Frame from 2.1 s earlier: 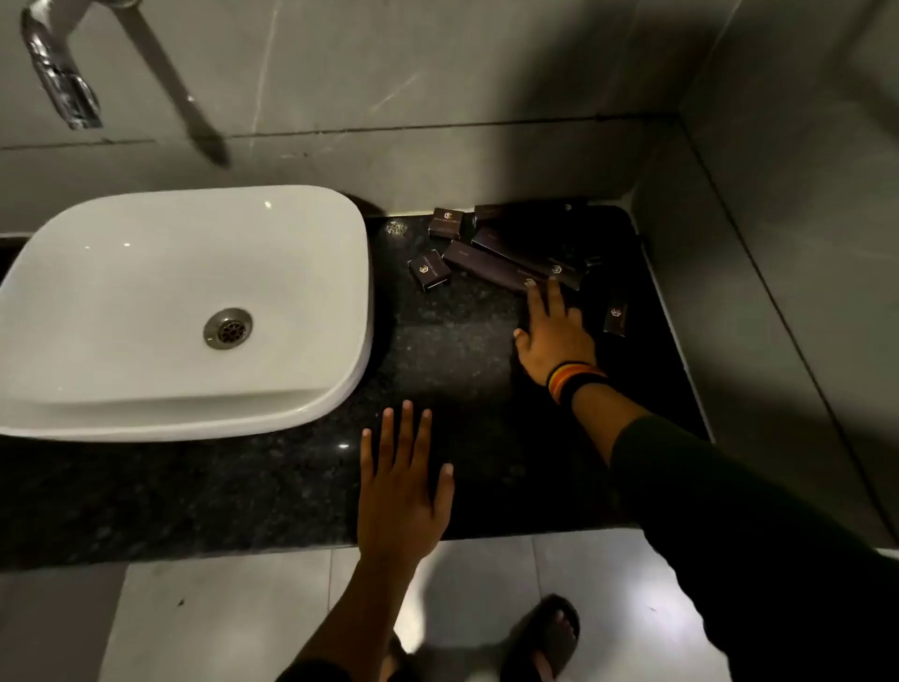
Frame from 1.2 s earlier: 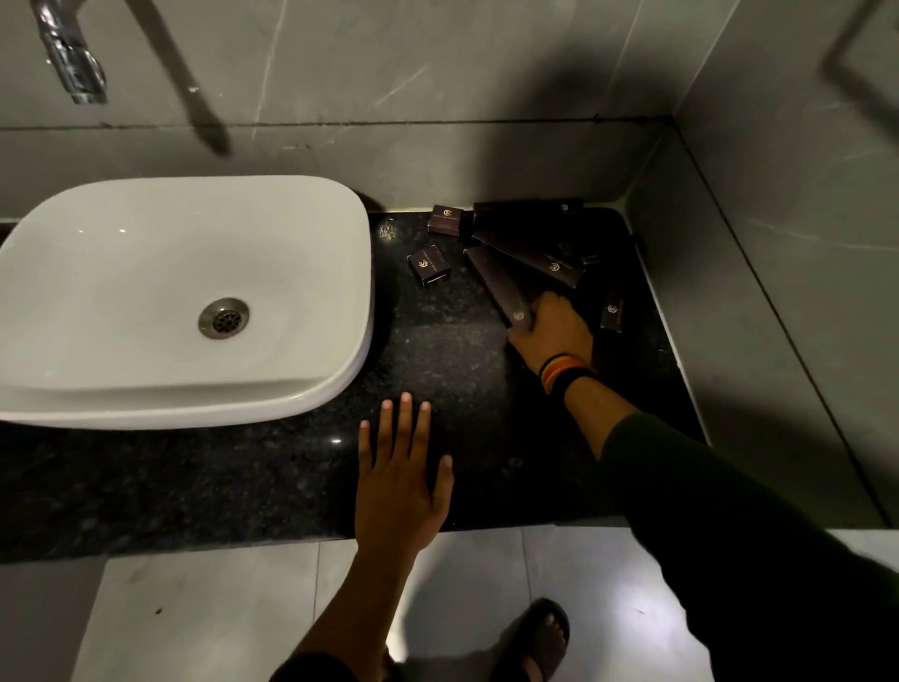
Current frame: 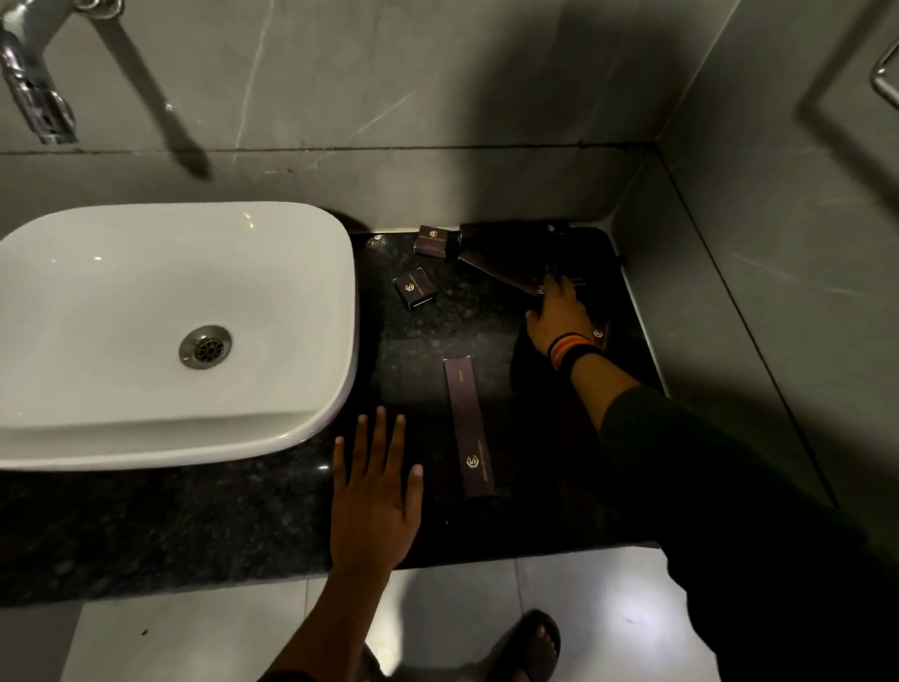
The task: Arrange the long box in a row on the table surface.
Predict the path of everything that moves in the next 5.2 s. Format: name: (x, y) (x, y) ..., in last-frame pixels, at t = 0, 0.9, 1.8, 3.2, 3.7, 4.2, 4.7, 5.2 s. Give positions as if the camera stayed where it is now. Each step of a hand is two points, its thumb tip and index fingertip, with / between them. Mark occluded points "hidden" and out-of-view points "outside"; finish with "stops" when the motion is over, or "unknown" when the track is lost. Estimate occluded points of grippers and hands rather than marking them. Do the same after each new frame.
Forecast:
long brown box: (506, 273) (512, 406) (519, 418) stops
long brown box: (597, 316) (597, 316) (613, 329) (568, 415) stops
long brown box: (514, 232) (514, 232) (514, 232) (514, 232) (513, 234) (581, 246) (606, 398) (604, 399)
small dark round bottle: (576, 286) (576, 286) (576, 286) (571, 288) (640, 328) stops
right hand: (531, 315)/(548, 279) (502, 456)/(532, 454) (592, 360)/(616, 366) (558, 299)/(564, 293) (564, 248)/(562, 219) (598, 314)/(619, 308) (602, 458)/(623, 459) (603, 462)/(630, 453)

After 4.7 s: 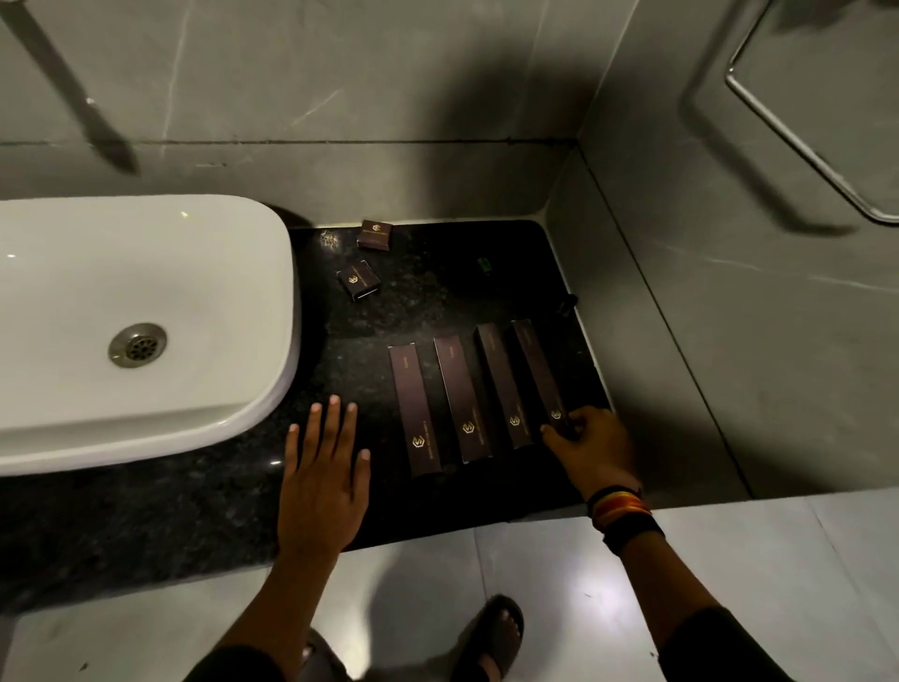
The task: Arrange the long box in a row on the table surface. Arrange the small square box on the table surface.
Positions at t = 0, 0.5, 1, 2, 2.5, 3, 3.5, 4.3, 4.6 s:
small square brown box: (358, 280) (358, 280) (358, 280) (382, 307) (398, 309) stops
small square brown box: (374, 235) (374, 235) (374, 235) (374, 235) (374, 235) (372, 238) (412, 262) (438, 308) (438, 308)
right hand: (540, 430)/(559, 430) (540, 434)/(566, 425) (451, 308)/(454, 297) (390, 326)/(374, 286) (392, 318)/(394, 278) (381, 259)/(373, 228) (418, 279)/(424, 247) (485, 267)/(494, 254) (485, 279)/(496, 268)

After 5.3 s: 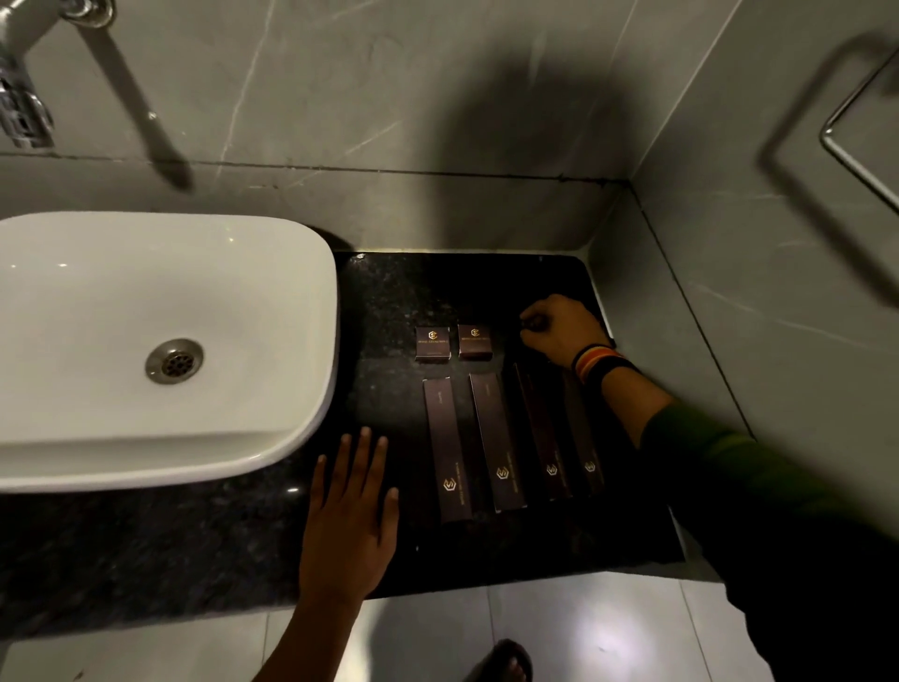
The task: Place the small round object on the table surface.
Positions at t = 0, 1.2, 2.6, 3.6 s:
small dark round bottle: hidden (601, 332) (527, 311) (534, 306)
right hand: (526, 337)/(524, 322) (590, 354)/(597, 331) (510, 324)/(525, 317) (523, 323)/(524, 306)

